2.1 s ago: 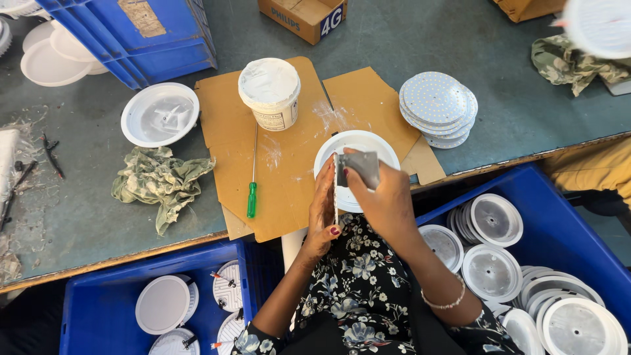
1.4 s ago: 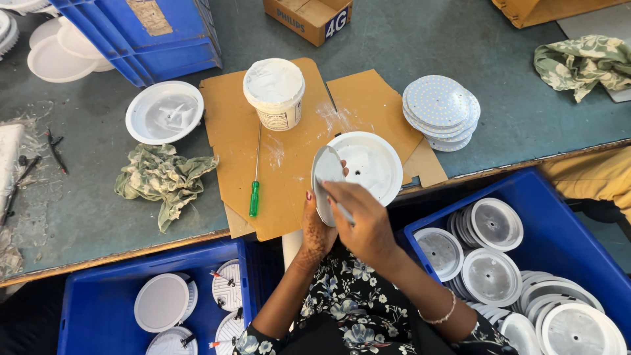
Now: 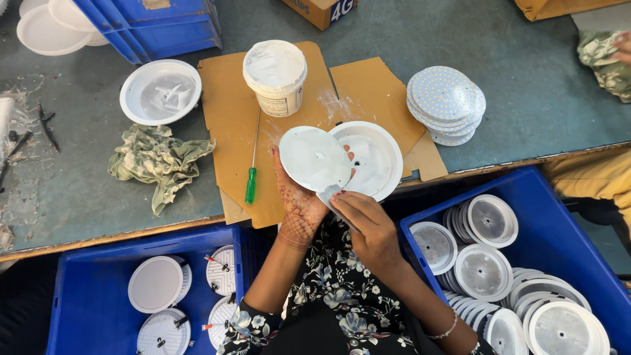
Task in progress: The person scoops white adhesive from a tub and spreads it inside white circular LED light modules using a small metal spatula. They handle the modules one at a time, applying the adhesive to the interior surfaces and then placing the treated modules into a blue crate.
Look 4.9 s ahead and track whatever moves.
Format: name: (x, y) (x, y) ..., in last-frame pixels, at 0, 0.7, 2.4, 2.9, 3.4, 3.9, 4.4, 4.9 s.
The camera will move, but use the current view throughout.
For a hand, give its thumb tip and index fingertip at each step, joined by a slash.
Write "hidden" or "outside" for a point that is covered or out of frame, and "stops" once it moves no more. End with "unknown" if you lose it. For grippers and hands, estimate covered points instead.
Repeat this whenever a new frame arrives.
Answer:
small metal spatula: (334, 200) (476, 190) (512, 258) (564, 339) (580, 351) outside (601, 342) (416, 149)
round LED board: (314, 158) (358, 162) hidden hidden hidden hidden hidden hidden
white round light housing: (363, 162) (359, 162) hidden hidden hidden hidden outside outside
white round light housing: (565, 330) (565, 330) (565, 330) (565, 330) (565, 336) (551, 334) (561, 330) (372, 154)
left hand: (268, 151)/(320, 134) (382, 178)/(375, 148) (449, 71)/(433, 36) (208, 182)/(220, 191) (203, 200)/(208, 197) (253, 183)/(261, 175) (271, 171)/(278, 163) (288, 136)/(327, 129)
right hand: (349, 215)/(337, 198) (481, 196)/(480, 185) (518, 257)/(515, 255) (572, 333)/(577, 333) (592, 341)/(603, 348) (581, 344)/(589, 348) (585, 329)/(604, 337) (411, 154)/(408, 155)

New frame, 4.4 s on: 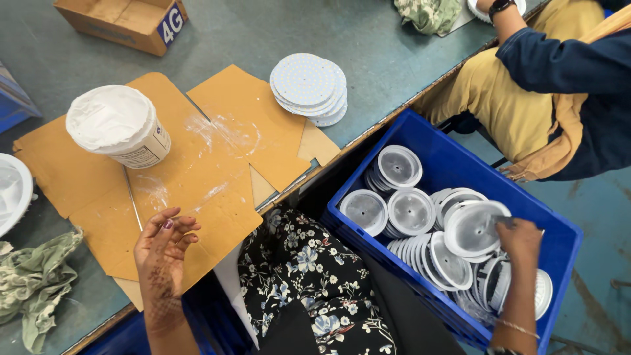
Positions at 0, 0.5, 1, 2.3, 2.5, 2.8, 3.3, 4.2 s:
small metal spatula: (504, 222) (304, 139) (244, 109) (111, 94) (109, 101) (114, 95) (140, 81) (222, 166)
white round light housing: (477, 229) (263, 162) (211, 180) (221, 170) (222, 170) (222, 170) (219, 170) (218, 174)
left hand: (169, 224)/(175, 211) (166, 183)/(210, 155) (180, 194)/(182, 180) (190, 178)/(195, 166) (191, 177)/(194, 166) (190, 176)/(194, 165) (174, 172)/(187, 159) (170, 171)/(180, 155)
right hand: (491, 218)/(505, 217) (301, 146)/(300, 147) (245, 113)/(244, 103) (115, 99)/(88, 86) (114, 106)/(85, 92) (109, 100)/(92, 73) (146, 80)/(138, 61) (246, 183)/(219, 170)

